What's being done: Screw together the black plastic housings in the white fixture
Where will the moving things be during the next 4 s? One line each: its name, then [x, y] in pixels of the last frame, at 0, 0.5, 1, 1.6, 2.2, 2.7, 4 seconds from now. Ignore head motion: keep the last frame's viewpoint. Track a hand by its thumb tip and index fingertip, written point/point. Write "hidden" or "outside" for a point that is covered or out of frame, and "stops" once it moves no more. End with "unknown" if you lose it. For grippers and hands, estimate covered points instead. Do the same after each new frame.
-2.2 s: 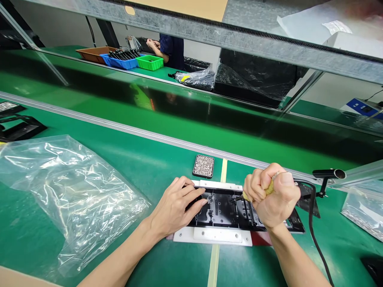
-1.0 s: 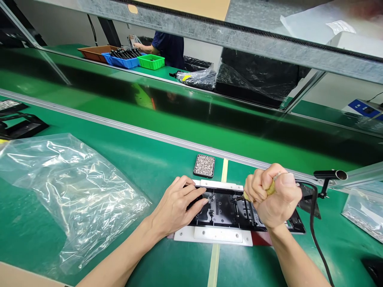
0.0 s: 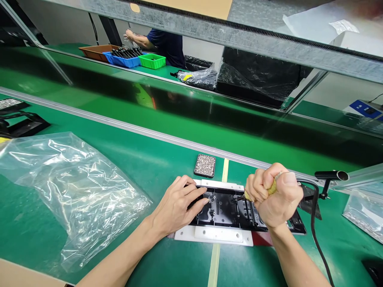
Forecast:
yellow-handled corded tool: [269, 189] [270, 188] [271, 188] [267, 186] [267, 186] [265, 186] [295, 194]
right hand: [284, 167]/[270, 189] [283, 166]/[270, 188] [287, 165]/[270, 188] [281, 165]/[268, 186] [278, 165]/[267, 186] [275, 166]/[264, 185] [319, 166]/[311, 190]

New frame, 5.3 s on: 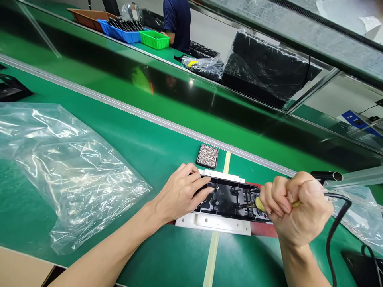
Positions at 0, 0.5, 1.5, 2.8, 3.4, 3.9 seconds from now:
left hand: [212, 188]/[212, 180] [212, 189]/[212, 181] [213, 189]/[212, 181] [210, 189]/[210, 181] [204, 189]/[207, 181] [204, 190]/[207, 182]
right hand: [305, 176]/[295, 202] [299, 177]/[296, 204] [293, 174]/[295, 202] [291, 182]/[292, 208] [309, 180]/[309, 209] [297, 179]/[298, 206]

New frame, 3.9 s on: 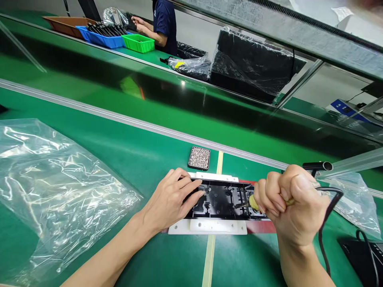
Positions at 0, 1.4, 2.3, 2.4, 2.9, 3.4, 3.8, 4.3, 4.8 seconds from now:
yellow-handled corded tool: [273, 200] [264, 194] [262, 192] [262, 192] [262, 192] [264, 194] [263, 194] [262, 195] [260, 195]
left hand: [201, 192]/[204, 183] [200, 188]/[204, 181] [199, 188]/[204, 181] [199, 188]/[204, 181] [199, 188]/[204, 181] [205, 196]/[206, 183] [209, 215]/[208, 182] stops
right hand: [288, 172]/[292, 199] [274, 160]/[274, 188] [273, 159]/[271, 188] [273, 160]/[271, 188] [270, 161]/[269, 188] [274, 161]/[275, 190] [271, 162]/[272, 191] [270, 163]/[270, 191] [267, 162]/[268, 190]

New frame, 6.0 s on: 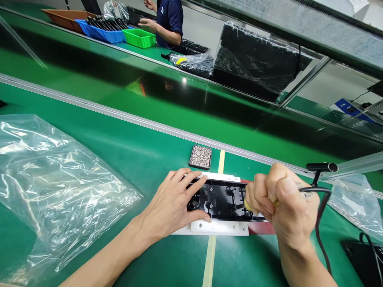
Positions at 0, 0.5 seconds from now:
yellow-handled corded tool: [267, 201] [298, 199]
right hand: [276, 173]/[276, 200] [330, 174]/[323, 199]

